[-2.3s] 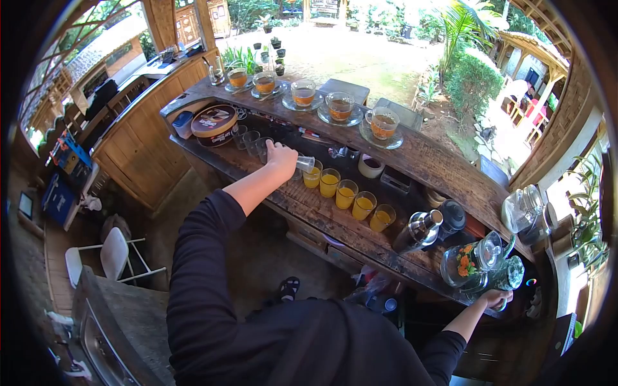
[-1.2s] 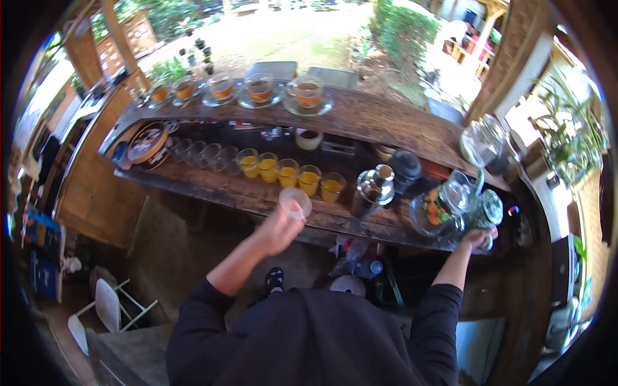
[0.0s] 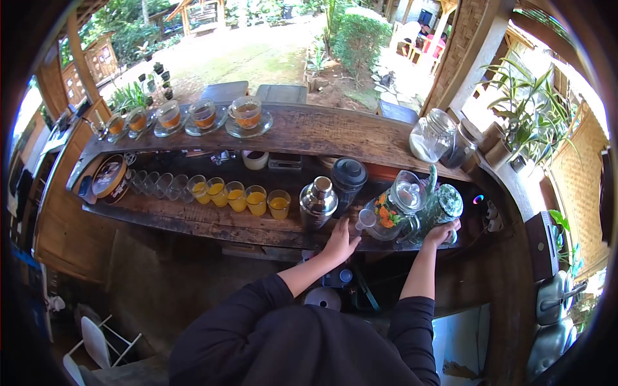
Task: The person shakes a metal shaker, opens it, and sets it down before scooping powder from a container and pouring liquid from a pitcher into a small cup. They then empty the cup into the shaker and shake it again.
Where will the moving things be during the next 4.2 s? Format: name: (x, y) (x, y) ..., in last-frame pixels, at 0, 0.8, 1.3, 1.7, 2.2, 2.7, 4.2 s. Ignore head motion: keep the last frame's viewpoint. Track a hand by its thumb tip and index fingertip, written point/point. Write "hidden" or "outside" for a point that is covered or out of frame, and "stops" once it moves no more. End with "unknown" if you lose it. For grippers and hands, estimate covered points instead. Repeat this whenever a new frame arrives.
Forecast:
metal shaker body: (315, 212) (315, 212) (313, 212) (312, 215) (236, 234) (224, 235) (248, 239)
metal shaker lid: (320, 194) (320, 194) (314, 193) (315, 197) (240, 209) (227, 207) (250, 205)
left hand: (358, 238)/(348, 219) (240, 264)/(243, 257) (197, 244)/(203, 239) (221, 258)/(229, 260) (216, 255)/(221, 199) (206, 254)/(207, 198) (233, 260)/(231, 217)
right hand: (458, 222)/(453, 215) (330, 220)/(350, 200) (294, 206)/(316, 176) (296, 216)/(317, 181) (215, 245)/(229, 183) (195, 240)/(215, 183) (227, 224)/(250, 182)

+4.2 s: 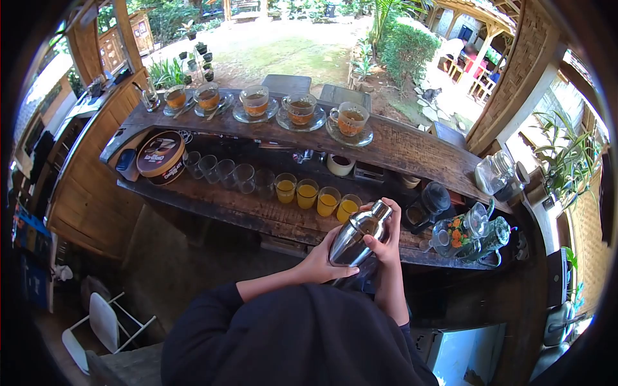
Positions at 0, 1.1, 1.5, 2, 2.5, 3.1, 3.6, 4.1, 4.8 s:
metal shaker body: (348, 248) (340, 255) (335, 257) (336, 256) (329, 257) (331, 257) (337, 255) stops
metal shaker lid: (373, 219) (369, 227) (367, 231) (370, 231) (365, 231) (371, 235) (374, 233) (368, 233) (369, 230)
left hand: (355, 271)/(346, 227) (346, 279)/(341, 233) (339, 285)/(339, 236) (340, 283)/(341, 234) (331, 286)/(337, 236) (334, 287)/(341, 237) (344, 280)/(343, 238) (342, 279)/(335, 235) (345, 278)/(338, 231)
right hand: (365, 239)/(383, 199) (359, 244)/(380, 207) (357, 249)/(376, 207) (358, 249)/(383, 209) (352, 251)/(377, 211) (358, 255)/(383, 216) (361, 251)/(385, 215) (352, 246)/(378, 216) (356, 247)/(377, 213)

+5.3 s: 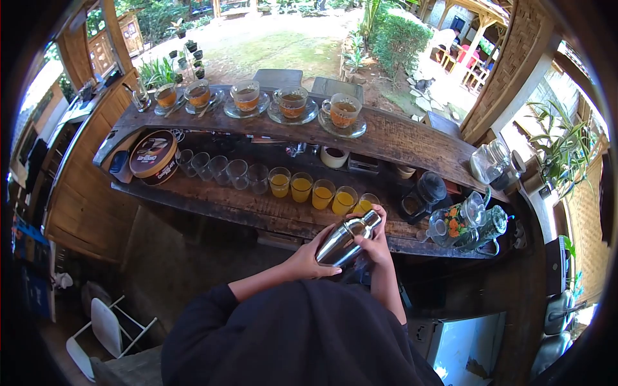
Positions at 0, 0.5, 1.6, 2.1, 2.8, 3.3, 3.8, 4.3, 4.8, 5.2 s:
metal shaker body: (336, 247) (338, 254) (314, 229) (314, 210) stops
metal shaker lid: (364, 224) (362, 228) (402, 226) (389, 221) (382, 223) stops
clear plastic powder container: (122, 169) (122, 169) (122, 169) (122, 169) (122, 169) (122, 169) (118, 169) (116, 171) (155, 201) (235, 209)
blue plastic container lid: (119, 162) (119, 162) (119, 162) (119, 162) (119, 162) (119, 162) (116, 164) (115, 167) (150, 193) (236, 202)
small metal spoon: hidden hidden hidden hidden hidden hidden hidden (119, 156) (161, 190) (183, 194)
left hand: (338, 272)/(333, 226) (337, 281)/(336, 231) (320, 257)/(307, 209) (320, 234)/(307, 199) (294, 241)/(272, 215) (196, 236)/(183, 227) (123, 176)/(106, 170) (120, 173)/(100, 166) (151, 210)/(136, 187) (232, 223)/(222, 188)
right hand: (356, 238)/(373, 205) (361, 222)/(359, 214) (412, 216)/(416, 211) (384, 213)/(396, 211) (394, 219)/(406, 212) (227, 217)/(224, 208) (183, 214)/(184, 205) (187, 214)/(188, 203) (222, 214)/(221, 204) (245, 209)/(250, 199)

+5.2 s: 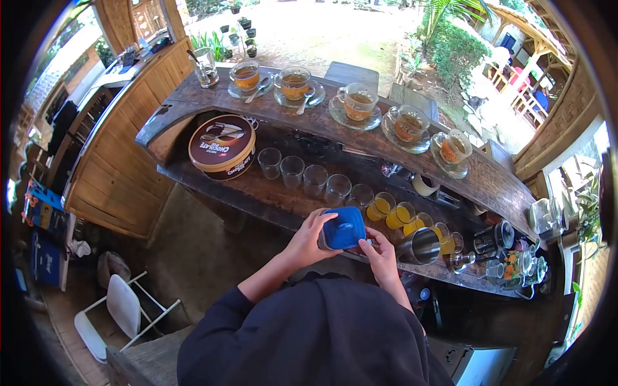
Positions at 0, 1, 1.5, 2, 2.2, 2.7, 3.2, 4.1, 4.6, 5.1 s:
clear plastic powder container: (342, 237) (351, 229) (351, 229) (351, 229) (351, 229) (351, 229) (351, 229) (351, 229) (351, 229) (353, 235)
blue plastic container lid: (343, 228) (343, 206) (339, 205) (326, 205) (324, 204) (323, 203) (326, 199) (324, 206) (337, 214) (355, 225)
small metal spoon: (283, 214) (359, 236) (357, 238) (360, 236) (363, 237) (425, 247) (432, 258) (438, 260) (363, 243) (373, 243)
left hand: (338, 252)/(335, 214) (345, 222)/(339, 200) (341, 220)/(335, 199) (327, 219)/(323, 199) (323, 218)/(321, 200) (322, 216)/(320, 200) (325, 212)/(325, 198) (320, 222)/(323, 199) (338, 239)/(332, 195) (352, 250)/(350, 204)
right hand: (360, 242)/(360, 229) (367, 244)/(367, 237) (369, 245)/(367, 240) (379, 251)/(378, 244) (386, 256)/(387, 248) (445, 277)/(447, 269) (438, 281)/(442, 276) (441, 280)/(443, 276) (380, 253)/(380, 248) (364, 260)/(376, 244)

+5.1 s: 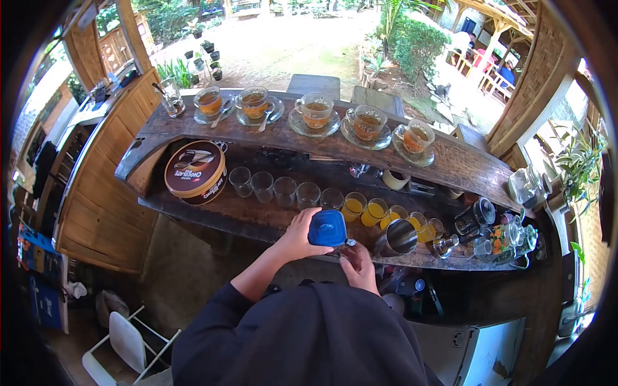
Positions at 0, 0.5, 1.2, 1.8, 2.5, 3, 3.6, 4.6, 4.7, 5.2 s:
clear plastic powder container: (328, 237) (331, 238) (234, 225) (154, 196) (155, 185) stops
blue plastic container lid: (327, 228) (330, 228) (222, 218) (145, 189) (150, 179) stops
small metal spoon: (349, 242) (350, 241) (248, 212) (155, 175) hidden hidden hidden hidden hidden hidden
glass pitcher with orange fruit print: (504, 238) (504, 238) (504, 238) (504, 238) (504, 238) (504, 238) (504, 238) (507, 244) (506, 251) (509, 285)
left hand: (328, 251)/(319, 208) (330, 251)/(320, 208) (239, 235)/(205, 210) (156, 194)/(130, 191) (160, 205)/(137, 208) (205, 234)/(188, 238) (270, 260)/(256, 258) (256, 244)/(250, 239) (246, 237)/(242, 231) (337, 200)/(341, 197)
right hand: (343, 259)/(352, 242) (338, 264)/(346, 245) (309, 246)/(305, 234) (305, 235)/(304, 229) (372, 284)/(372, 280) (489, 272)/(494, 268) (516, 252)/(509, 245) (523, 253)/(520, 245) (527, 255)/(524, 247) (525, 298)/(527, 283)

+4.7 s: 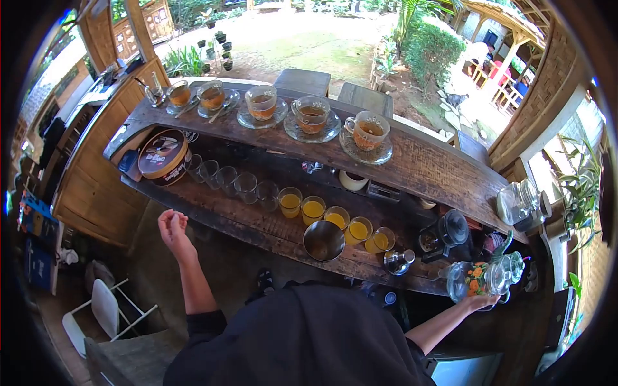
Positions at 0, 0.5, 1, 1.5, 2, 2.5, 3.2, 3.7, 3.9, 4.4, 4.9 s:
glass pitcher with orange fruit print: (477, 280) (463, 327) (401, 294) (356, 261) (349, 258) (346, 254) (349, 254) (349, 252) (348, 252) (348, 252) (368, 270)
left hand: (175, 216)/(172, 210) (227, 189)/(229, 185) (343, 311)/(379, 290) (339, 290)/(365, 278) (343, 289)/(353, 294) (342, 288)/(352, 297) (337, 292)/(365, 282) (338, 293)/(368, 281) (338, 293)/(367, 281) (339, 293)/(366, 284) (313, 287)/(345, 265)
right hand: (505, 289)/(505, 278) (485, 346)/(494, 326) (458, 320)/(481, 294) (391, 268)/(449, 241) (368, 253)/(419, 225) (360, 249)/(404, 216) (360, 246)/(400, 210) (360, 247)/(404, 212) (358, 247)/(400, 212) (355, 246)/(394, 214) (414, 272)/(429, 253)

